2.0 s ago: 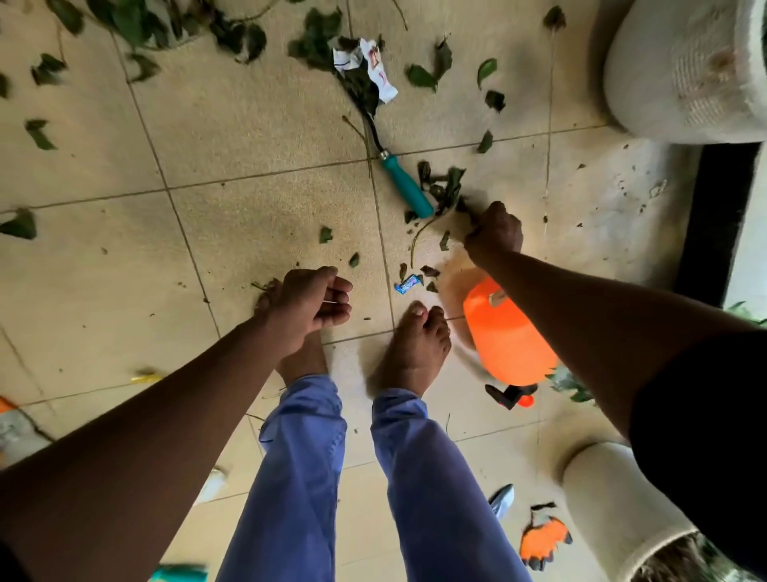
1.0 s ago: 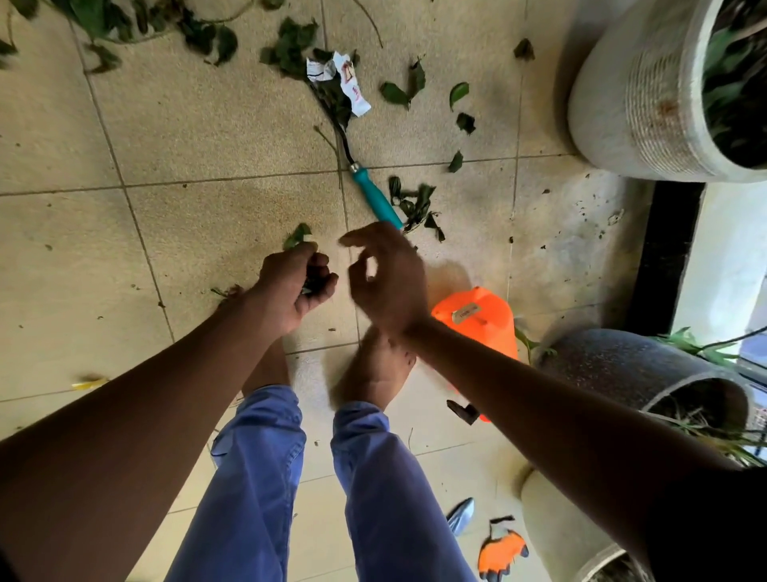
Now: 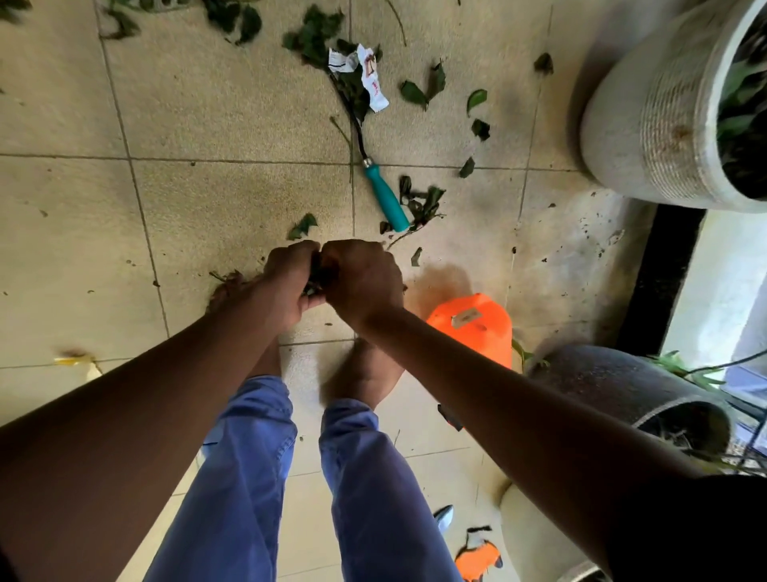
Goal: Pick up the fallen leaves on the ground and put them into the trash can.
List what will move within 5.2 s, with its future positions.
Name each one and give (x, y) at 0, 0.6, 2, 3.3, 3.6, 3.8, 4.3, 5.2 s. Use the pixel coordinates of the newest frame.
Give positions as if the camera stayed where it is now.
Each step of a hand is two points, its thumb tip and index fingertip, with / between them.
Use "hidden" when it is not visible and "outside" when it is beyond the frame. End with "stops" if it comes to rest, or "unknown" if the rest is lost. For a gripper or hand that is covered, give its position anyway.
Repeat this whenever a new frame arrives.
bunch of green leaves: (315, 276) (313, 277) (285, 294) (302, 282) (275, 298) (261, 302) (219, 304) (156, 340)
small clump of dark leaves: (422, 202) (408, 200) (282, 285) hidden hidden hidden hidden hidden
left hand: (318, 246)/(329, 253) (317, 235)/(327, 260) (300, 252)/(303, 259) (310, 245)/(326, 253) (280, 271)/(279, 279) (265, 269)/(271, 287) (216, 268)/(226, 286) (164, 300)/(156, 328)
right hand: (326, 268)/(322, 271) (413, 217)/(408, 194) (291, 294)/(287, 293) (307, 260)/(293, 256) (296, 273)/(278, 269) (331, 262)/(306, 212) (325, 258)/(306, 254) (224, 313)/(198, 302)

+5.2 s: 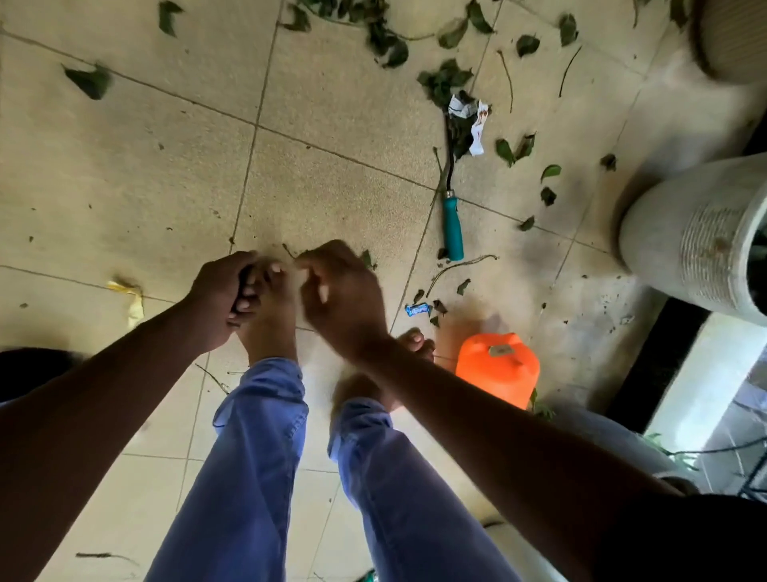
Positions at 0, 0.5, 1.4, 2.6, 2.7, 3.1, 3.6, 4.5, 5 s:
bunch of green leaves: (242, 288) (229, 272) (313, 252) (479, 62) (490, 62) (474, 114) (447, 141) (441, 135) (430, 129)
small dark leaf: (548, 196) (548, 196) (548, 196) (548, 196) (548, 196) (548, 196) (536, 206) hidden hidden
left hand: (257, 255)/(250, 276) (248, 241)/(238, 265) (366, 172)/(359, 219) (514, 51)/(516, 46) (521, 54)/(525, 48) (494, 108)/(493, 105) (466, 135)/(465, 133) (465, 127)/(461, 127) (453, 122)/(451, 120)
right hand: (320, 281)/(302, 264) (379, 274)/(366, 259) (327, 261)/(331, 244) (586, 237)/(604, 205) (584, 227)/(611, 196) (544, 221)/(572, 184) (540, 214)/(542, 200) (553, 163)/(563, 151) (520, 162)/(535, 136)

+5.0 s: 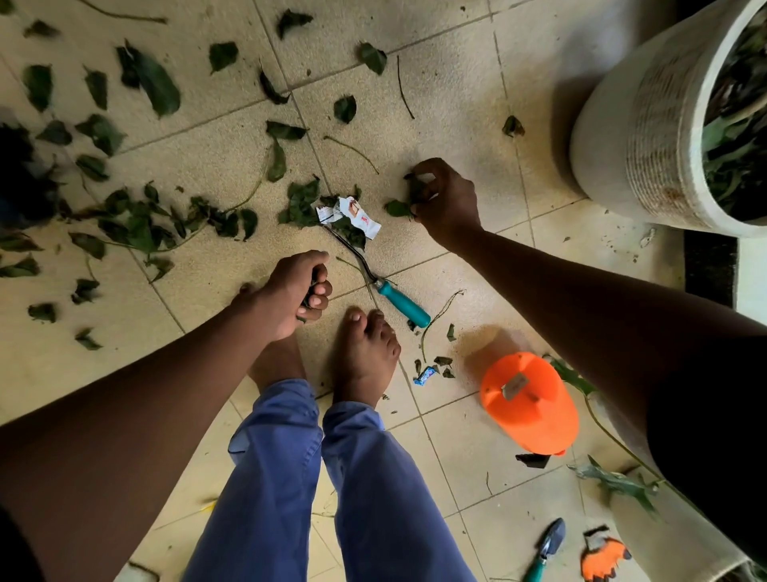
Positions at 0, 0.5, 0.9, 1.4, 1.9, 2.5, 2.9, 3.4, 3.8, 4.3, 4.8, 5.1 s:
bunch of green leaves: (309, 292) (312, 279) (300, 281) (290, 283) (278, 302) (280, 288) (308, 271) (316, 269) (304, 253) (280, 268) (241, 250) (234, 257)
dark triangular leaf: (513, 126) (513, 126) (513, 126) (513, 126) (513, 126) (513, 126) (496, 113) (471, 170) (306, 229) hidden hidden hidden
left hand: (326, 257)/(318, 275) (325, 246)/(319, 265) (313, 242)/(312, 254) (298, 254)/(297, 272) (290, 271)/(287, 292) (294, 257)/(291, 276) (321, 242)/(318, 260) (329, 238)/(326, 256) (311, 220)/(317, 221) (283, 219)/(286, 229) (256, 212)/(233, 230) (250, 219)/(231, 237)
right hand: (418, 213)/(414, 181) (406, 198)/(407, 194) (308, 269)/(307, 259) (368, 248)/(346, 230) (435, 194)/(426, 188) (414, 197)/(410, 194) (482, 139)/(481, 128) (471, 163)/(466, 165) (295, 227)/(306, 211) (270, 250)/(272, 246) (345, 108)/(356, 59) (351, 105)/(339, 71)

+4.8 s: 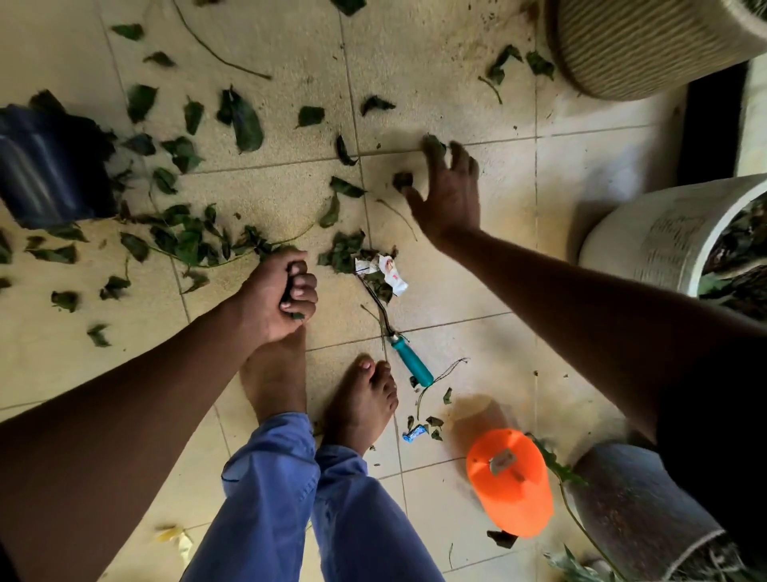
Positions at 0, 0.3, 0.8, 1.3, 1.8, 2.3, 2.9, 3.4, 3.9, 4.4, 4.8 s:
bunch of green leaves: (290, 288) (280, 292) (287, 282) (244, 296) (235, 342) (232, 343) (244, 343) (244, 348) (250, 331) (251, 331) (256, 350)
cluster of green leaves: (343, 252) (343, 252) (343, 252) (343, 252) (343, 252) (334, 239) (334, 258) (329, 213) (264, 302) hidden hidden
left hand: (309, 256)/(290, 271) (302, 260)/(285, 275) (299, 245)/(289, 260) (252, 250)/(258, 265) (246, 290)/(232, 314) (244, 295)/(232, 320) (258, 291)/(249, 313) (257, 296)/(248, 318) (263, 290)/(257, 299) (267, 302)/(269, 309) (270, 309)/(259, 322)
right hand: (407, 185)/(426, 149) (410, 182)/(407, 153) (351, 199)/(330, 193) (254, 278)/(249, 279) (336, 246)/(324, 225) (339, 239)/(332, 236) (344, 261)/(325, 238) (317, 220)/(326, 198) (248, 317)/(247, 314) (259, 354)/(255, 344) (375, 263)/(394, 253)

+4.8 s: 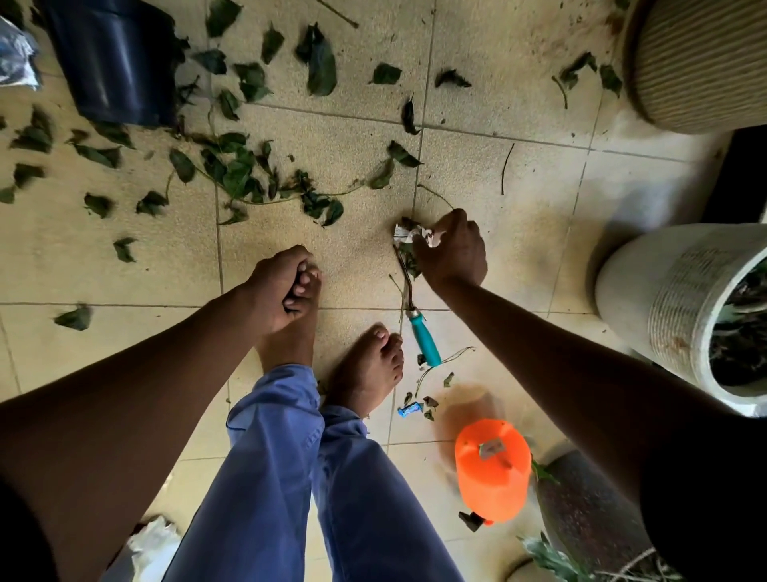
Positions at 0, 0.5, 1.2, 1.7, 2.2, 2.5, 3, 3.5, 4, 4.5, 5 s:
bunch of green leaves: (291, 294) (313, 295) (314, 300) (319, 290) (334, 260) (319, 263) (301, 248) (277, 241) (288, 238) (280, 231) (258, 229)
crumpled white wrapper: (417, 235) (467, 217) (484, 214) stops
left hand: (311, 257)/(301, 266) (336, 261)/(325, 270) (338, 267)/(327, 276) (342, 255)/(330, 266) (346, 214)/(351, 225) (340, 221)/(340, 229) (323, 227)/(309, 230) (299, 221)/(282, 225) (307, 215)/(293, 218) (301, 207)/(284, 211) (278, 207)/(259, 209)
right hand: (419, 235)/(438, 229) (486, 226)/(486, 228) (419, 261)/(405, 221) (424, 244)/(417, 239) (346, 247)/(333, 230) (330, 249)/(323, 246) (336, 278)/(310, 263) (377, 189)/(402, 147) (416, 139)/(410, 132) (401, 119)/(395, 107) (370, 88)/(365, 62)

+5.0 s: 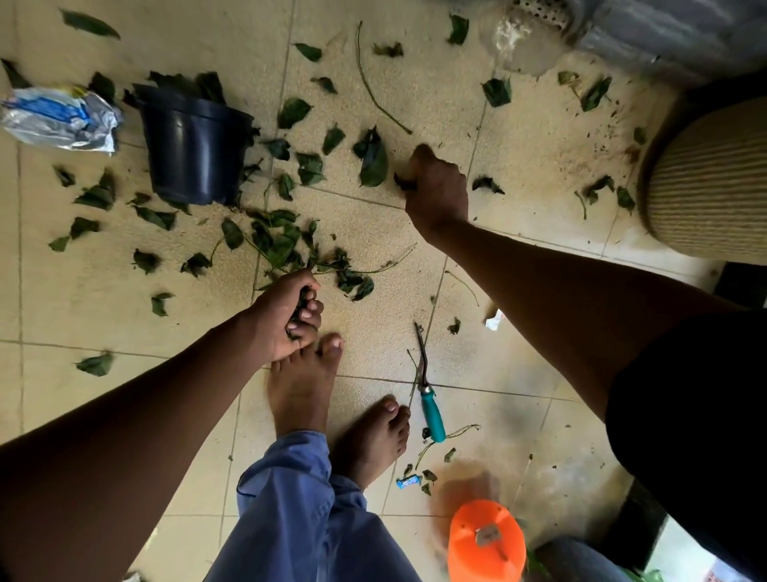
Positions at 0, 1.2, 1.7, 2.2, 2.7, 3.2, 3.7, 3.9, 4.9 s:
bunch of green leaves: (300, 310) (271, 312) (265, 313) (251, 319) (258, 322) (269, 320) (246, 320) (244, 320) (228, 331)
large dark green leaf: (372, 158) (341, 169) (337, 165) (315, 192) (339, 164) (318, 166) (307, 145) (295, 122) hidden
left hand: (320, 289)/(305, 293) (290, 287)/(272, 292) (282, 286)/(265, 294) (267, 290)/(248, 301) (271, 297)/(254, 306) (281, 294)/(265, 303) (260, 292)/(241, 302) (258, 291)/(239, 303) (247, 260)/(243, 282)
right hand: (416, 189)/(415, 167) (359, 175)/(338, 149) (355, 168)/(341, 161) (339, 190)/(323, 183) (342, 182)/(339, 139) (339, 166)/(320, 158) (319, 145)/(304, 132) (317, 129)/(284, 88) (263, 327)/(226, 317)

